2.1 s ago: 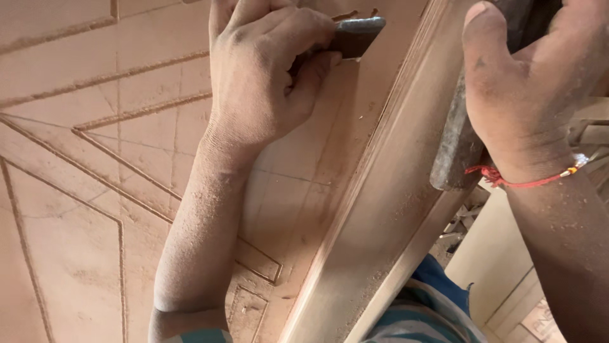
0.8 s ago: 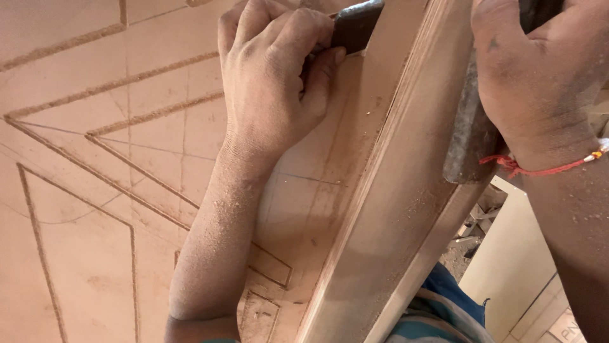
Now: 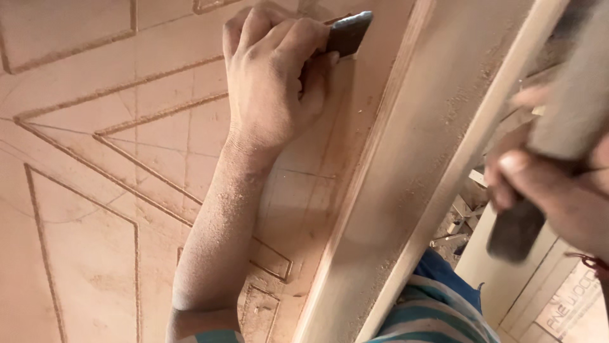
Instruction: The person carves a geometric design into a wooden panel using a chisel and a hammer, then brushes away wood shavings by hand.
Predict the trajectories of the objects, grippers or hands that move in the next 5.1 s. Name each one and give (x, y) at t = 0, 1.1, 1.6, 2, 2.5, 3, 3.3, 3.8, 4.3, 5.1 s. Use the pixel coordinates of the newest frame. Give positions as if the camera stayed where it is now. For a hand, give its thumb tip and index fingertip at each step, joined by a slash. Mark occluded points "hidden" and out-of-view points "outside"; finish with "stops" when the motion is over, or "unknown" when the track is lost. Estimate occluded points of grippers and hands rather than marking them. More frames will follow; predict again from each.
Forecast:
flat dark metal chisel blade: (344, 37) (341, 42) (339, 44) (343, 46) (344, 54) (350, 55) (349, 61) (348, 53) (339, 41) (333, 45)
wooden-handled hammer: (569, 110) (549, 109) (537, 146) (535, 137) (467, 150) (501, 160) (470, 157) (497, 144) (508, 162) (511, 153)
left hand: (322, 56)/(323, 47) (324, 57)/(322, 42) (324, 58)/(327, 43) (328, 61)/(328, 42) (335, 64)/(325, 60) (332, 66)/(324, 64) (328, 70)/(326, 60) (325, 69)/(320, 61) (325, 56)/(319, 43) (318, 61)/(316, 56)
right hand: (521, 149)/(506, 139) (519, 150)/(513, 108) (518, 186)/(515, 147) (508, 186)/(506, 155) (458, 207)/(471, 157) (461, 221)/(474, 198) (450, 199)/(458, 189) (470, 191)/(473, 161) (486, 206)/(486, 163) (484, 194)/(484, 153)

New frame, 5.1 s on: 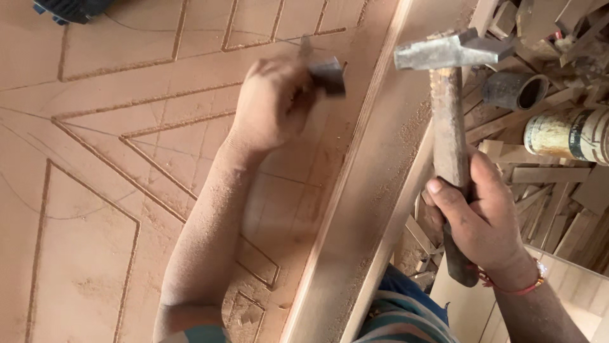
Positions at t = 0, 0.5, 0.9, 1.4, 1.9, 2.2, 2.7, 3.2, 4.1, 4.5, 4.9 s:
flat dark metal chisel blade: (325, 79) (331, 75) (330, 73) (330, 78) (334, 76) (297, 45) (292, 31) (311, 37) (338, 39) stops
wooden-handled hammer: (450, 152) (444, 151) (443, 136) (420, 144) (455, 127) (447, 151) (424, 159) (430, 100) (422, 97) (421, 96) (420, 92)
left hand: (314, 90)/(313, 86) (318, 88)/(317, 74) (317, 88)/(313, 76) (320, 90)/(315, 80) (320, 89)/(318, 76) (293, 58)/(284, 52) (289, 51)/(274, 52) (304, 53)/(298, 42) (327, 53)/(324, 42) stops
right hand: (436, 182)/(433, 154) (427, 180)/(426, 154) (426, 172)/(426, 141) (414, 175)/(413, 144) (432, 159)/(442, 142) (428, 172)/(429, 161) (415, 175)/(409, 163) (420, 109)/(415, 100) (414, 97)/(406, 82) stops

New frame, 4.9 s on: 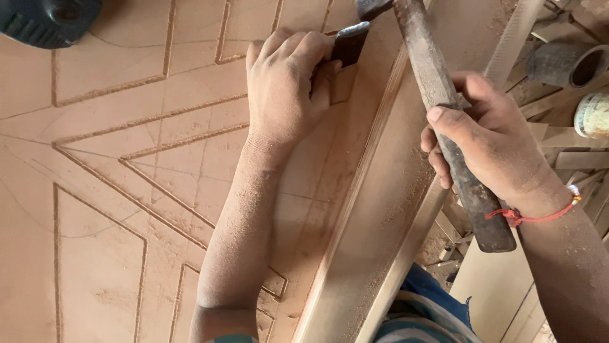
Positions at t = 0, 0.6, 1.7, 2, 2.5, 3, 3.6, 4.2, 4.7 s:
flat dark metal chisel blade: (346, 47) (347, 47) (348, 47) (348, 49) (341, 49) (346, 50) (348, 55) (354, 69) (327, 47)
wooden-handled hammer: (442, 107) (441, 105) (489, 120) (564, 109) (492, 147) (489, 166) (459, 143) (442, 167) (478, 171)
left hand: (332, 62)/(328, 51) (333, 59)/(331, 45) (339, 61)/(332, 45) (339, 63)/(332, 47) (330, 56)/(328, 40) (333, 65)/(328, 52) (334, 66)/(329, 52) (331, 82)/(335, 63) (305, 59)/(307, 35)
right hand: (435, 111)/(426, 94) (434, 113)/(425, 97) (469, 168)/(520, 86) (479, 182)/(509, 93) (476, 175)/(497, 96) (481, 194)/(506, 124) (441, 184)/(481, 125) (433, 200)/(451, 144) (461, 201)/(498, 143)

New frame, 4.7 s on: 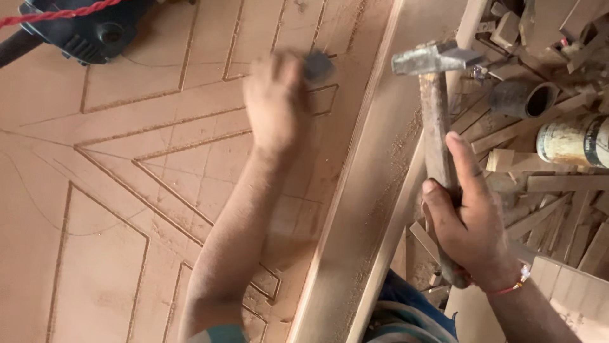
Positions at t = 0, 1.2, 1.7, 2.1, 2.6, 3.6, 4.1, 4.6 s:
flat dark metal chisel blade: (316, 69) (348, 18) (345, 27) (346, 24) (343, 24) (342, 29) stops
wooden-handled hammer: (440, 160) (452, 81) (455, 78) (456, 78) (456, 74) (509, 35) (470, 80) (464, 111)
left hand: (299, 78)/(300, 59) (335, 36)/(335, 24) (334, 45)/(329, 32) (333, 42)/(332, 25) (333, 42)/(328, 27) (331, 45)/(337, 16) (331, 46)/(329, 33) (334, 48)/(332, 34)
right hand: (429, 186)/(452, 136) (444, 98)/(466, 40) (445, 98)/(474, 42) (446, 101)/(475, 43) (446, 99)/(472, 41) (459, 97)/(476, 17) (461, 111)/(466, 39) (456, 140)/(472, 83)

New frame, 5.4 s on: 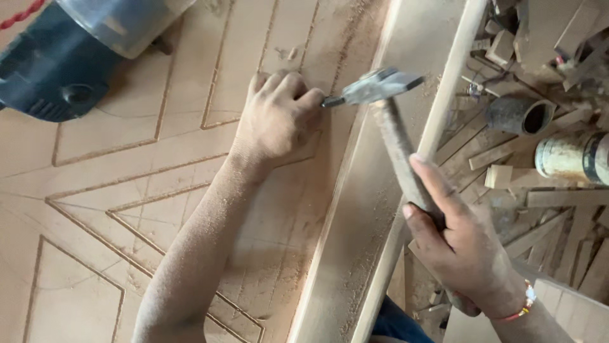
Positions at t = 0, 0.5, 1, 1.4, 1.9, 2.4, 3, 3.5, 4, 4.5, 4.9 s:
flat dark metal chisel blade: (329, 102) (307, 77) (317, 91) (310, 95) outside (245, 0) (343, 20) (499, 112) (434, 250) (334, 289) (331, 264)
wooden-handled hammer: (415, 183) (426, 189) (440, 170) (421, 141) outside outside outside outside (489, 203) (366, 259) (369, 239)
blue electric trim router with red cord: (84, 46) (84, 46) (84, 46) (84, 46) (84, 46) (84, 46) (84, 46) (84, 46) (84, 46) (85, 31) outside
left hand: (315, 108)/(316, 102) (294, 86)/(297, 80) (309, 98)/(307, 86) (303, 118)/(303, 103) (232, 40)/(217, 30) (250, 45)/(232, 41) (333, 55)/(331, 44) (471, 116)/(428, 102) (393, 238)/(385, 215) (322, 299)/(330, 279) (305, 290)/(321, 276)
right hand: (409, 213)/(419, 160) (418, 215)/(438, 160) (428, 212)/(463, 145) (419, 167)/(430, 102) outside outside outside outside (513, 70)/(456, 80) (133, 32)/(86, 17) outside

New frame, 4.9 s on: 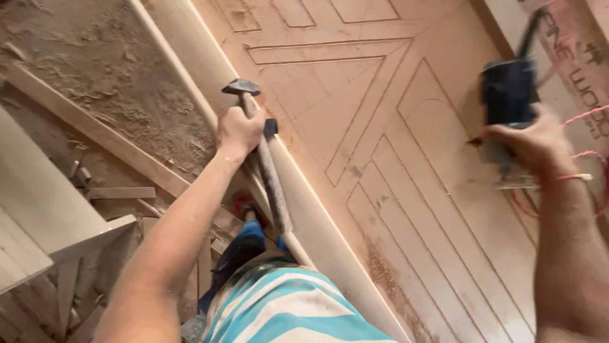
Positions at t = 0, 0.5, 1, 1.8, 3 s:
flat dark metal chisel blade: (269, 128) (271, 114) (269, 112) (260, 105) outside
wooden-handled hammer: (264, 157) (264, 143) (263, 140) (256, 137) outside
blue electric trim router with red cord: (510, 114) outside (566, 42) hidden hidden
left hand: (261, 101)/(253, 113) (258, 101)/(253, 117) (259, 103)/(255, 119) (256, 99)/(254, 111) outside
right hand: (488, 133)/(506, 116) (562, 81)/(584, 64) (534, 65)/(555, 44) (363, 203)/(367, 195) (403, 180)/(402, 176)

